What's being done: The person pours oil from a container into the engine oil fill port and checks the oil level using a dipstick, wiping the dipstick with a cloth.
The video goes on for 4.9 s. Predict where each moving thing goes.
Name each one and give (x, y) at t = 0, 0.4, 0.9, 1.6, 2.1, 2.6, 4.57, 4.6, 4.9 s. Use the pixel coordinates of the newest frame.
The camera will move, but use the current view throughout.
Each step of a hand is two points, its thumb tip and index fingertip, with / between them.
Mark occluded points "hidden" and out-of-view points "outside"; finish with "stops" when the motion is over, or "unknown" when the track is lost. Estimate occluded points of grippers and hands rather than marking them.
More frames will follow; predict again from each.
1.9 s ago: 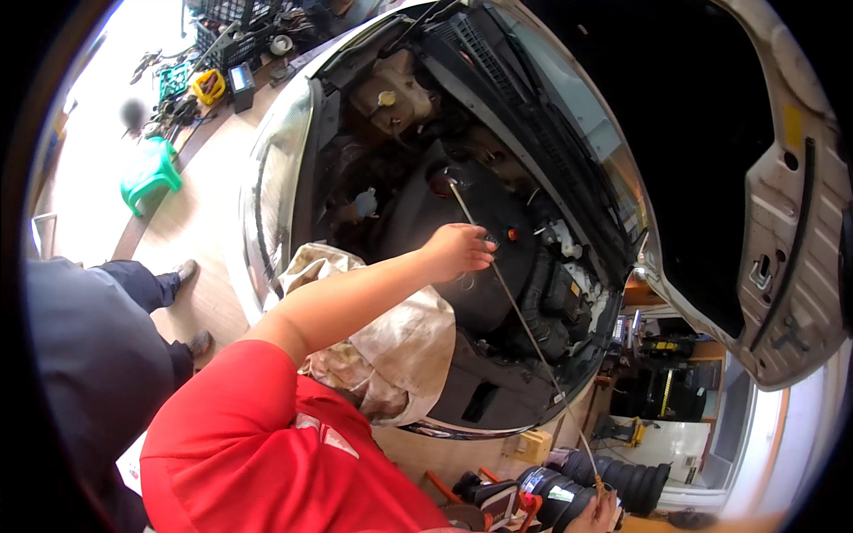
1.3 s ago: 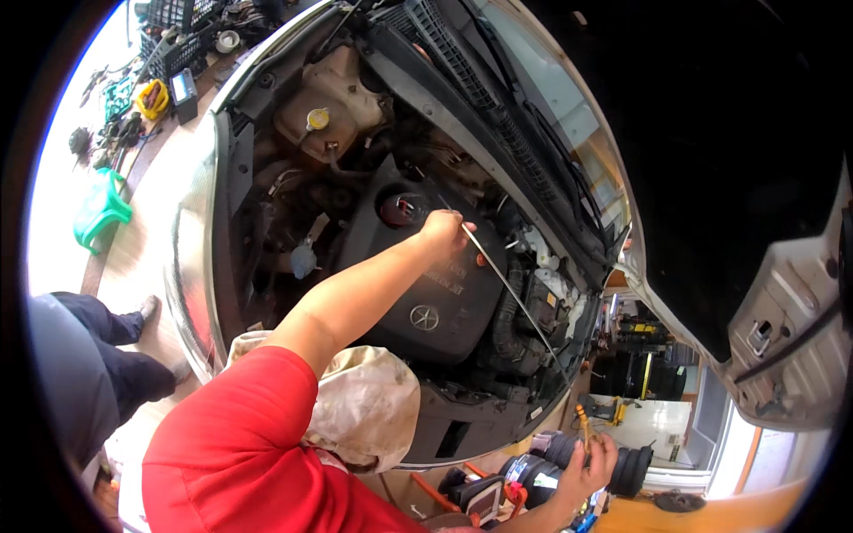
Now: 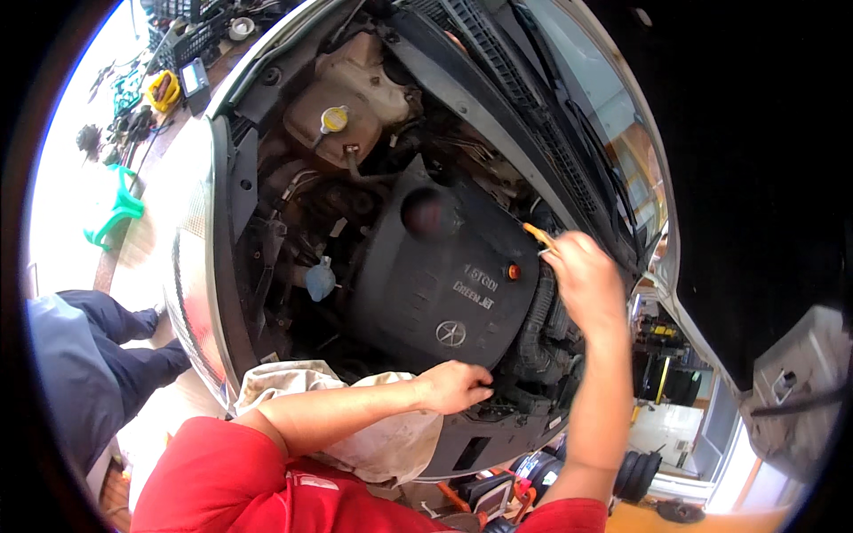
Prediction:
metal dipstick with yellow handle: (536, 233) (450, 177) (473, 182) stops
gold motor oil jug: hidden hidden hidden outside outside outside (549, 289) stops
small gold jug cap: hidden hidden hidden outside outside hidden (494, 367) stops
left hand: (488, 391)/(485, 378) (467, 376)/(460, 368) (458, 376)/(452, 367) (475, 321)/(475, 296) (473, 484)/(474, 462) outside (508, 350)/(497, 364) stops
right hand: (546, 257)/(557, 255) (454, 184)/(457, 182) (494, 225)/(505, 215) outside outside outside (557, 279)/(556, 245) stops

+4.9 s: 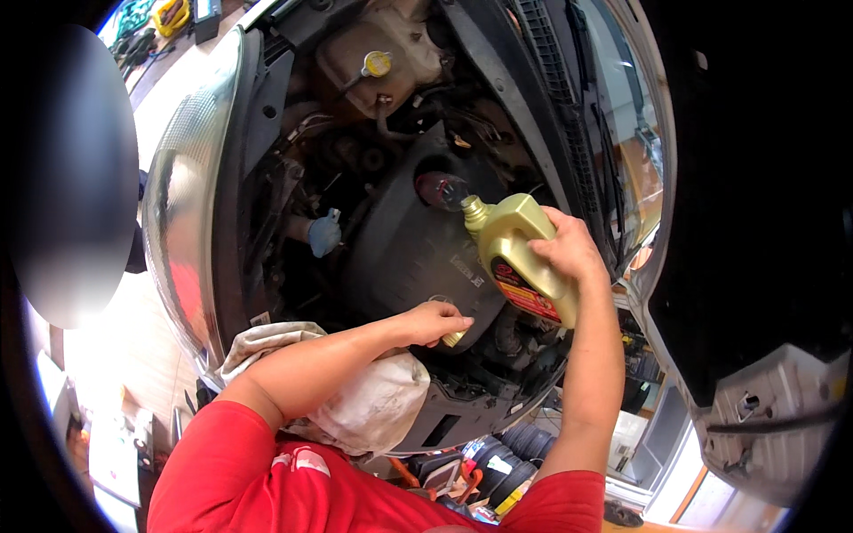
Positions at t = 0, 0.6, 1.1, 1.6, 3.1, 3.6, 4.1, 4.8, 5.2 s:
gold motor oil jug: (524, 257) (524, 245) (522, 245) (528, 244) (542, 222) (546, 213) (567, 220) (569, 218) (575, 217)
small gold jug cap: (454, 336) (448, 334) (447, 326) (449, 323) (449, 305) stops
left hand: (472, 319)/(459, 332) (468, 321)/(458, 330) (464, 314)/(448, 288) (463, 311)/(442, 282) (461, 299)/(430, 264) stops
right hand: (536, 246)/(533, 213) (533, 236)/(530, 208) (528, 236)/(524, 207) (529, 239)/(524, 208) (483, 252)/(492, 222) (483, 266)/(491, 237) (503, 277)/(508, 244) (512, 280)/(515, 250) (515, 280)/(520, 251)

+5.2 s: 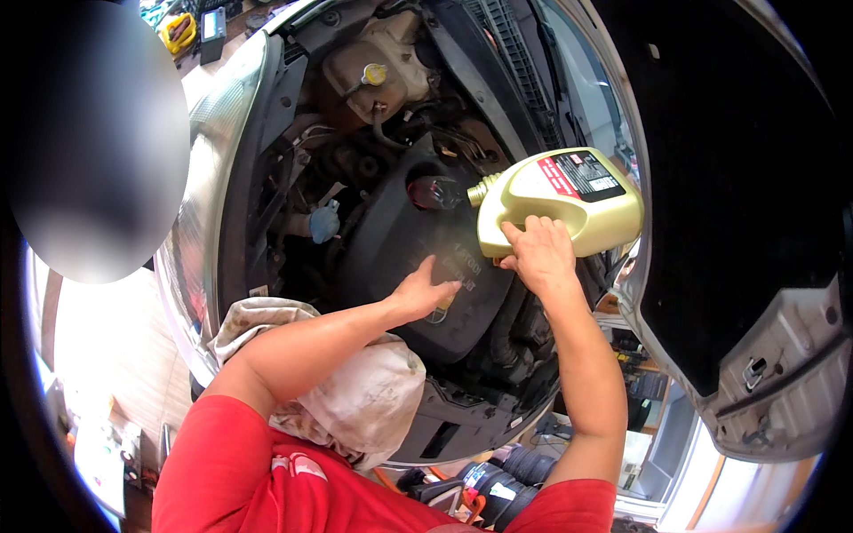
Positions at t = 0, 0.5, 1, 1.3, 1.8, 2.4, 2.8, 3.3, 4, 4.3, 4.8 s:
small gold jug cap: (445, 301) (445, 301) (445, 301) (446, 302) (447, 302) (450, 292) (453, 285) (449, 307) (452, 297) (456, 288) hidden

